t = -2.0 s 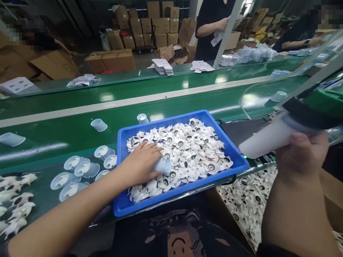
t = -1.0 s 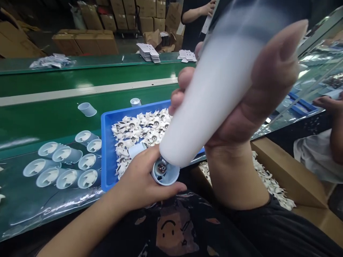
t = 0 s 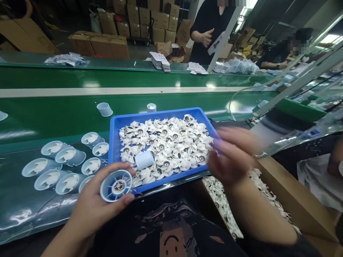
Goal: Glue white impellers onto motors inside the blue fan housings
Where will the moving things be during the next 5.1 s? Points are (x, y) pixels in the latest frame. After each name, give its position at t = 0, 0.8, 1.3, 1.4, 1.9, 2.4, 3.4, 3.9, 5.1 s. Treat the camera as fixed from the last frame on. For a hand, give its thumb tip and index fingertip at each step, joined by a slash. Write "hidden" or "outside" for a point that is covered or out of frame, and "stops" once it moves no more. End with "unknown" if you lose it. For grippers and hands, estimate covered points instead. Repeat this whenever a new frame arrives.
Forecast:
white glue dispenser with green cap: (276, 128) (255, 146) (255, 146) (255, 146) (255, 146) (255, 146) (255, 146) hidden (286, 138)
light blue fan housing: (116, 186) (135, 180) (142, 182) (140, 182) (140, 106) (126, 107) (122, 109) (118, 110) (118, 110)
light blue fan housing: (105, 109) (105, 109) (105, 109) (105, 109) (105, 109) (105, 109) (123, 99) (47, 84) (166, 204)
white impeller: hidden (159, 155) (137, 184) (137, 183) (139, 106) hidden hidden hidden hidden
left hand: (133, 191)/(126, 171) (139, 187)/(140, 165) (146, 181)/(145, 169) (148, 180)/(143, 167) (147, 115)/(142, 102) (128, 109)/(126, 103) (125, 112)/(123, 107) (81, 99)/(78, 94) (176, 207)/(172, 176)
right hand: (181, 132)/(183, 128) (155, 153)/(152, 151) (138, 190)/(136, 183) (140, 195)/(142, 191) (194, 174)/(189, 172) (285, 141)/(329, 130) unknown

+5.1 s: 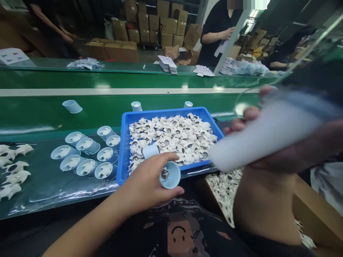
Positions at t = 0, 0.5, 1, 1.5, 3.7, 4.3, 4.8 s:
white glue dispenser with green cap: (279, 127) (259, 121) (259, 121) (259, 121) (286, 125) (265, 104) (264, 114)
light blue fan housing: (169, 175) (76, 186) (21, 205) (109, 170) (144, 108) stops
light blue fan housing: (72, 106) (72, 106) (72, 106) (72, 106) (35, 128) (180, 176) (184, 177)
left hand: (178, 189)/(176, 163) (114, 185)/(105, 171) (104, 191)/(94, 174) (140, 176)/(137, 157) outside/(48, 100) (190, 182)/(190, 162) (190, 186)/(190, 164)
right hand: (329, 95)/(255, 94) (171, 125)/(172, 118) unknown

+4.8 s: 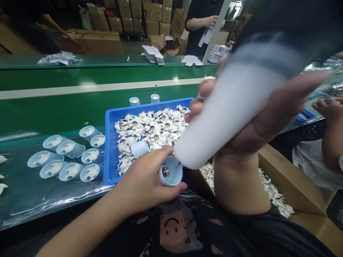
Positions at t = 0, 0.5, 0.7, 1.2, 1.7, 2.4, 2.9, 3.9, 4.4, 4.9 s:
white glue dispenser with green cap: (236, 96) (236, 97) (236, 97) (236, 97) (236, 97) (236, 97) (236, 97) (236, 97) (256, 104) (244, 97)
light blue fan housing: (171, 171) (94, 177) (87, 184) (102, 177) (87, 180) (77, 195) (96, 181) (105, 92) (115, 102) (115, 102)
light blue fan housing: (140, 148) (140, 148) (140, 148) (140, 148) (140, 148) (140, 148) (140, 148) (140, 148) (138, 148) (123, 170)
white impeller: hidden hidden hidden hidden hidden (170, 134) (122, 177) (107, 95) hidden hidden
left hand: (177, 179)/(176, 157) (116, 179)/(110, 162) (109, 186)/(105, 167) (125, 181)/(119, 161) (118, 183)/(114, 161) (116, 192)/(113, 169) (129, 174)/(129, 163) (114, 99)/(109, 92) (135, 158)/(140, 142) (132, 183)/(135, 151)

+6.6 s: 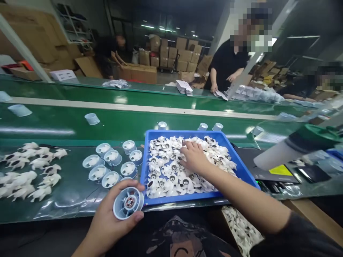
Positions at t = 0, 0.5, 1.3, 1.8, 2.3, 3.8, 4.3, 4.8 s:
white glue dispenser with green cap: (289, 148) (289, 148) (289, 148) (289, 148) (289, 148) (289, 148) (284, 150) (278, 152)
light blue fan housing: (128, 203) (139, 195) (155, 197) (155, 195) (156, 196) (147, 127) stops
light blue fan housing: (92, 119) (92, 119) (92, 119) (92, 119) (92, 119) (117, 119) (99, 120) (212, 203)
white impeller: hidden hidden (161, 198) (158, 194) (156, 198) (139, 125) (139, 125) hidden
left hand: (141, 204)/(134, 185) (152, 203)/(144, 182) (160, 200)/(162, 188) (159, 193)/(160, 183) (162, 196)/(161, 184) (125, 121)/(122, 118) (103, 114)/(98, 103) (213, 222)/(214, 192)
right hand: (180, 159)/(179, 154) (176, 163)/(178, 158) (161, 200)/(155, 194) (162, 197)/(156, 192) (162, 198)/(158, 192) unknown

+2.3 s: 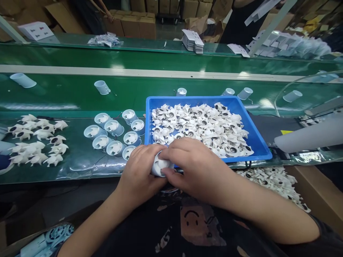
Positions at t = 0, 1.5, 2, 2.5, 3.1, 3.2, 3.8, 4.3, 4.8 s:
white glue dispenser with green cap: (314, 134) (314, 134) (327, 123) outside outside outside outside stops
light blue fan housing: (160, 164) (146, 93) stops
light blue fan housing: (102, 88) (111, 82) (85, 77) (256, 176) (270, 183) (226, 160) (150, 158) (160, 164) (168, 166)
white impeller: (162, 164) (137, 92) (137, 92) hidden hidden hidden hidden hidden hidden
white impeller: hidden hidden hidden hidden hidden hidden hidden (207, 127) (170, 165)
left hand: (166, 164)/(165, 152) (120, 88)/(116, 84) (83, 70)/(74, 55) (221, 187)/(226, 161) (229, 187)/(233, 159) (206, 168)/(206, 140) (161, 165)/(145, 142) (167, 173)/(163, 151) (176, 164)/(176, 155)

